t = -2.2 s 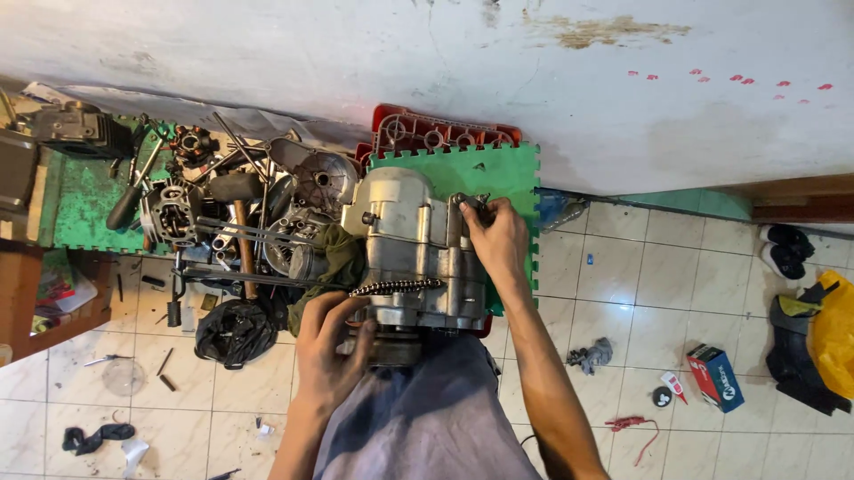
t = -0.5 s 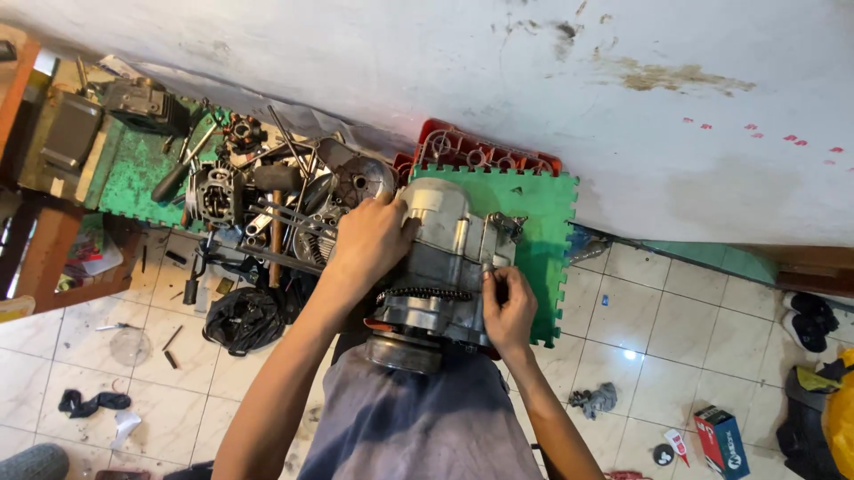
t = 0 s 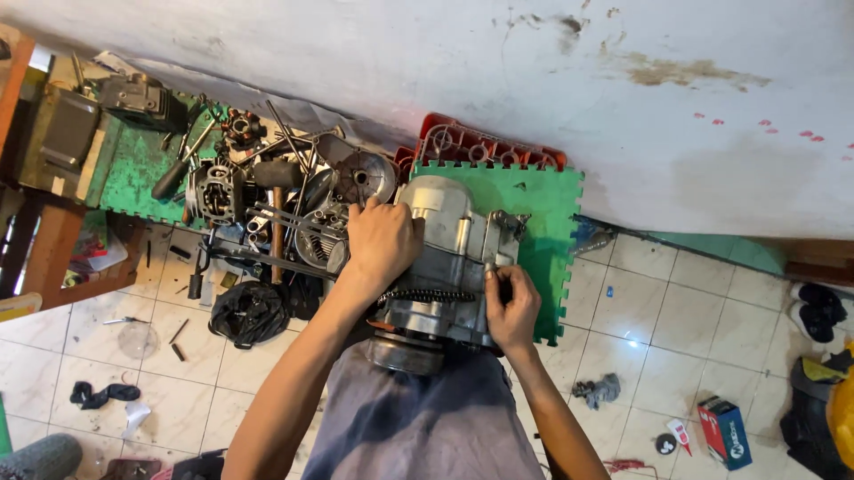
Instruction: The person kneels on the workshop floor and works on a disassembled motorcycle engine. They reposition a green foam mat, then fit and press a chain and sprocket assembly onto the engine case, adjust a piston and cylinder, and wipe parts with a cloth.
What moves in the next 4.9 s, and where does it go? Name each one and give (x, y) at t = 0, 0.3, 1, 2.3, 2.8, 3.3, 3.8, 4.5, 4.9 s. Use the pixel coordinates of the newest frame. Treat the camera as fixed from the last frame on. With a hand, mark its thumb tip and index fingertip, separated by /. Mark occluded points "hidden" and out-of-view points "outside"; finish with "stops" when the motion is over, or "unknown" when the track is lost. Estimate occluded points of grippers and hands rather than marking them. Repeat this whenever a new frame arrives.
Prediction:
silver motorcycle engine case: (440, 264) (442, 268) (448, 269) (481, 258) (471, 253) (461, 248) (450, 242) (452, 251) (428, 243)
left hand: (420, 221)/(398, 229) (420, 225)/(399, 228) (333, 303)/(330, 315) (303, 303)/(312, 295) (272, 258)/(276, 256) (307, 252)/(307, 250) (299, 249)/(298, 245) (313, 275)/(319, 264) (344, 347)/(349, 328)
right hand: (491, 272)/(499, 279) (492, 275)/(499, 281) (493, 318)/(496, 313) (522, 335)/(532, 318) unknown

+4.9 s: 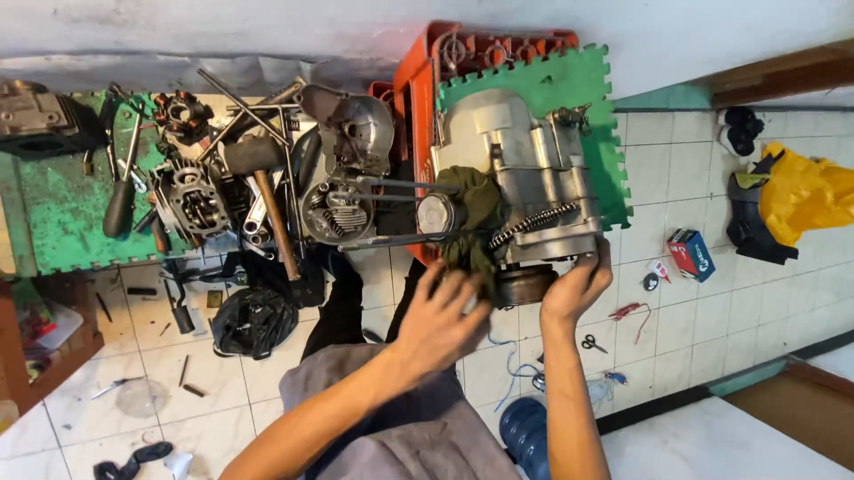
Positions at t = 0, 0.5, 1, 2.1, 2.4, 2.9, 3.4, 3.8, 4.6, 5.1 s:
left hand: (483, 326)/(484, 304) (480, 307)/(470, 284) (421, 282)/(413, 261) (450, 247)/(424, 165) (450, 245)/(434, 173) (448, 249)/(416, 180) (364, 307)/(361, 302) (360, 272)/(357, 268) (352, 310)/(362, 297) (350, 297)/(356, 281)
right hand: (588, 248)/(575, 234) (593, 252)/(582, 231) (598, 254)/(586, 231) (597, 250)/(590, 225) (598, 249)/(587, 228) (596, 249)/(583, 230) (594, 251)/(585, 234) (596, 252)/(589, 233) stops

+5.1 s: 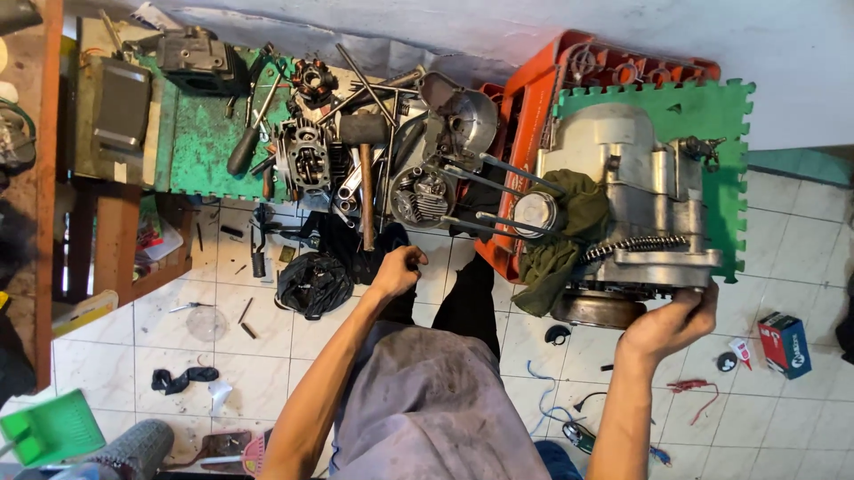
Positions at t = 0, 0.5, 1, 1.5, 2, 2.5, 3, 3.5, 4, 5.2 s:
silver motorcycle engine case: (624, 207) (624, 204) (630, 203) (623, 194) (631, 196) (628, 200) (626, 198) (621, 202) (634, 191) (643, 197)
small finned metal cover: (427, 205) (427, 205) (427, 205) (435, 196) (418, 194) (381, 217) (419, 192) (425, 196) (429, 194) (457, 191)
left hand: (415, 272)/(424, 259) (421, 274)/(429, 260) (410, 241)/(408, 210) (413, 211)/(423, 181) (416, 221)/(424, 196) (380, 225)/(376, 216) (412, 194)/(408, 194) (420, 197)/(415, 193) (417, 201)/(407, 196) (546, 285)/(549, 280)
right hand: (694, 289)/(695, 269) (695, 291)/(702, 275) (703, 289)/(705, 270) (704, 284)/(713, 272) (707, 282)/(710, 267) (705, 284)/(698, 263) (704, 283)/(704, 267) (695, 290)/(696, 275) (697, 271)/(687, 256) (699, 270)/(689, 255)

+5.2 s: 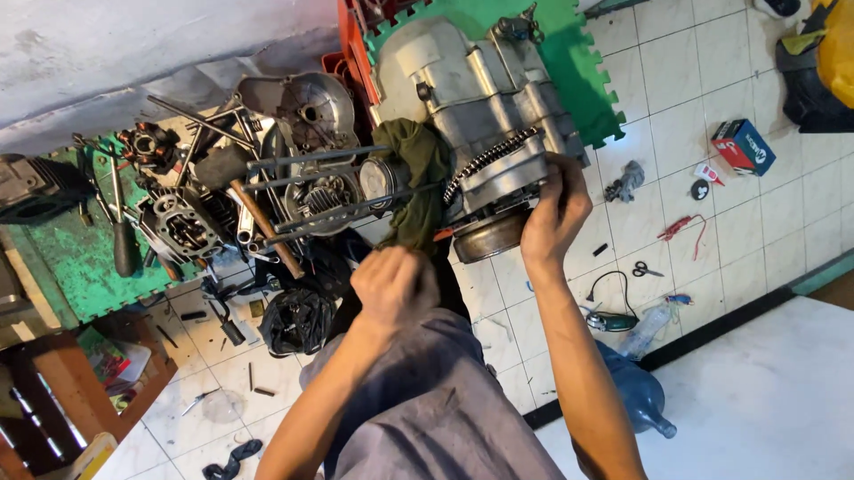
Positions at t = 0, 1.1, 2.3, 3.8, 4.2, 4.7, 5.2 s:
olive green cloth: (420, 180) (420, 180) (420, 180) (420, 179) (403, 185) (414, 188) (414, 188)
metal timing chain: (490, 156) (495, 153) (399, 253) (451, 209) stops
left hand: (423, 261)/(418, 258) (459, 200)/(452, 165) (369, 301)/(353, 294) (393, 251)/(396, 240) (409, 250)/(403, 228) (386, 247)/(375, 214) (393, 250)/(385, 228)
right hand: (554, 175)/(543, 162) (560, 172)/(543, 161) (498, 252)/(499, 241) (392, 237)/(391, 216) (412, 205)/(417, 197) (398, 254)/(419, 231) (408, 262)/(417, 230)

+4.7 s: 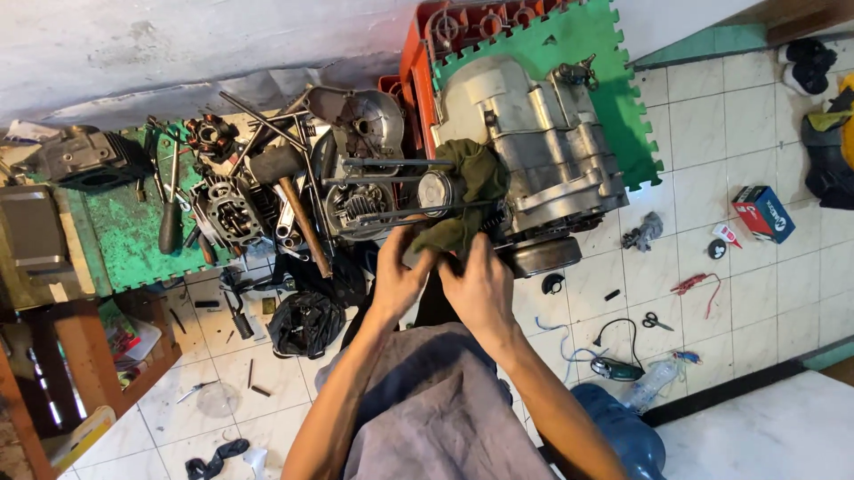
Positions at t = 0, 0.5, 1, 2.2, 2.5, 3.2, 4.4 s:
olive green cloth: (467, 197) (471, 196) (472, 194) (482, 204) (483, 197) (489, 212) (489, 212)
left hand: (429, 250)/(424, 218) (439, 252)/(436, 231) (441, 251)/(439, 231) (481, 262)/(467, 247) (515, 256)/(498, 248) (456, 330)/(459, 296) (476, 285)/(469, 276)
right hand: (442, 257)/(465, 238) (447, 267)/(460, 237) (448, 264)/(456, 257) (558, 256)/(554, 250) (556, 229)/(561, 227) (579, 232)/(577, 233) (510, 275)/(583, 243)

